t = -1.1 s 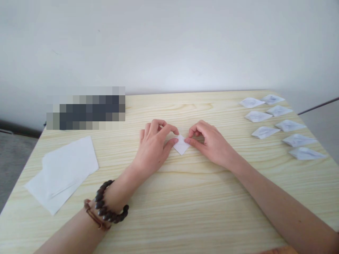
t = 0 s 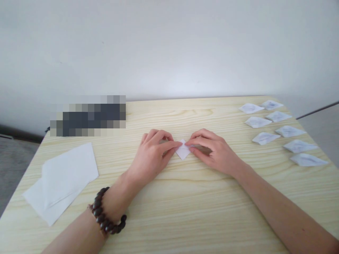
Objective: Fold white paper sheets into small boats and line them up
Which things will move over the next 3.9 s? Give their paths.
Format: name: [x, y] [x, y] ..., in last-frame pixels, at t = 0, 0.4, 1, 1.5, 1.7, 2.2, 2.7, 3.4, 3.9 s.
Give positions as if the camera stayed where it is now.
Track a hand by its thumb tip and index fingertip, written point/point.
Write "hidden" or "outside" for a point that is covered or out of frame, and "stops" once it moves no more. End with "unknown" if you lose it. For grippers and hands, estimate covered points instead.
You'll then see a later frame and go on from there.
left hand: [176, 146]/[182, 145] [180, 153]/[185, 146] [180, 152]/[181, 145] [180, 149]/[182, 143] [182, 156]/[182, 145] [181, 152]/[180, 147] [179, 151]/[176, 159] [177, 149]/[181, 150] [176, 153]/[182, 153]
right hand: [191, 149]/[186, 147] [190, 147]/[186, 145] [192, 150]/[184, 146] [192, 150]/[184, 146] [193, 148]/[186, 147] [191, 150]/[191, 152] [192, 151]/[195, 157] [193, 150]/[187, 150] [197, 151]/[187, 153]

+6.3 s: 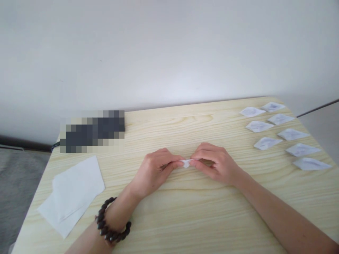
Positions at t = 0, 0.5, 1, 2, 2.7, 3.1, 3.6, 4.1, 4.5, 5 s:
white folded paper boat: [186, 163] [187, 162] [187, 165] [189, 155] [187, 156] [188, 157] [183, 160] stops
left hand: [182, 164]/[186, 165] [184, 162]/[186, 161] [185, 165]/[186, 166] [188, 155]/[186, 156] [188, 160]/[187, 156] [186, 162]/[186, 157] [180, 161]/[176, 168] [173, 158]/[168, 169] [175, 158]/[171, 165] [175, 159]/[174, 162]
right hand: [192, 163]/[192, 166] [193, 163]/[194, 165] [190, 168]/[197, 174] [191, 158]/[197, 166] [187, 169]/[192, 168] [191, 160]/[196, 165] [188, 162]/[192, 169] [191, 154]/[196, 162] [192, 157]/[194, 164] [194, 159]/[189, 161]

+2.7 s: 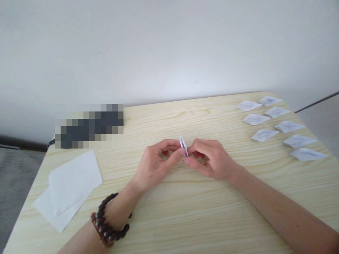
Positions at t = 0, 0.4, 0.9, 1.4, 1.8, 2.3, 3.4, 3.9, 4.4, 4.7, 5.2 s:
left hand: [185, 151]/[185, 148] [184, 153]/[184, 149] [178, 153]/[174, 161] [171, 151]/[166, 162] [173, 151]/[169, 158] [173, 152]/[172, 156] [181, 149]/[181, 149] [182, 151]/[182, 153] [179, 147]/[178, 146] [181, 150]/[180, 151] [173, 139]/[171, 141]
right hand: [185, 160]/[190, 159] [188, 152]/[194, 157] [186, 154]/[190, 161] [189, 147]/[194, 155] [190, 149]/[192, 156] [192, 150]/[186, 153] [188, 151]/[187, 152] [188, 153]/[188, 155] [191, 145]/[189, 149] [186, 148]/[184, 151] [196, 137]/[195, 138]

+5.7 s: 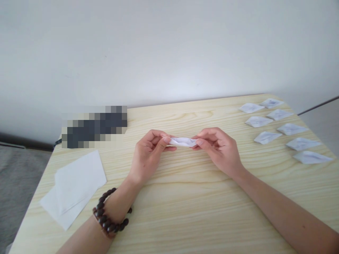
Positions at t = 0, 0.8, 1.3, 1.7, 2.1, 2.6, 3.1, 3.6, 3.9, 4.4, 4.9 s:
white folded paper boat: [183, 143] [186, 149] [184, 149] [185, 150] [184, 151] [184, 151] [185, 152] [184, 152] [182, 153] [185, 152] [184, 155]
left hand: [172, 137]/[170, 140] [182, 151]/[182, 150] [185, 156]/[181, 150] [181, 153]/[175, 155] [182, 151]/[175, 151] [179, 150]/[181, 149] [177, 157]/[182, 155] [182, 155]/[184, 152] [179, 151]/[179, 153] [178, 150]/[172, 152] [181, 158]/[181, 160]
right hand: [197, 142]/[197, 137] [188, 151]/[189, 146] [190, 149]/[190, 149] [190, 154]/[193, 152] [190, 150]/[198, 150] [190, 149]/[189, 150] [195, 156]/[190, 159] [189, 154]/[186, 153] [185, 156]/[184, 155] [188, 156]/[188, 154] [188, 157]/[190, 162]

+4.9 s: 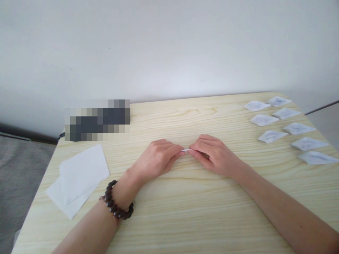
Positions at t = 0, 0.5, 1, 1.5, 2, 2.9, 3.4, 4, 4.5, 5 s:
left hand: [184, 154]/[183, 156] [187, 158]/[186, 157] [185, 153]/[182, 158] [180, 149]/[180, 156] [180, 147]/[170, 161] [181, 150]/[182, 143] [181, 152]/[181, 151] [181, 154]/[180, 154] [182, 156]/[184, 148] [178, 151]/[184, 148]
right hand: [190, 154]/[192, 158] [190, 156]/[193, 162] [192, 153]/[192, 158] [195, 149]/[192, 154] [195, 145]/[191, 148] [198, 144]/[195, 144] [196, 150]/[191, 146] [201, 150]/[196, 152] [197, 152]/[193, 152] [196, 151]/[191, 151]

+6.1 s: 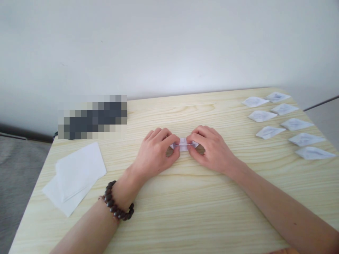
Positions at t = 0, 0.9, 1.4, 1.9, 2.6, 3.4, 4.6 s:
white folded paper boat: [183, 145] [187, 148] [186, 151] [183, 149] [275, 146] [288, 155] hidden
left hand: [177, 146]/[178, 146] [181, 149]/[181, 141] [176, 147]/[176, 146] [173, 140]/[173, 133] [175, 145]/[179, 146] [118, 166]/[89, 150] [72, 189]/[84, 182]
right hand: [190, 145]/[189, 146] [191, 148]/[189, 145] [197, 143]/[197, 144] [196, 141]/[192, 144] [298, 148]/[288, 146] [183, 148]/[175, 145] [182, 150]/[177, 147]

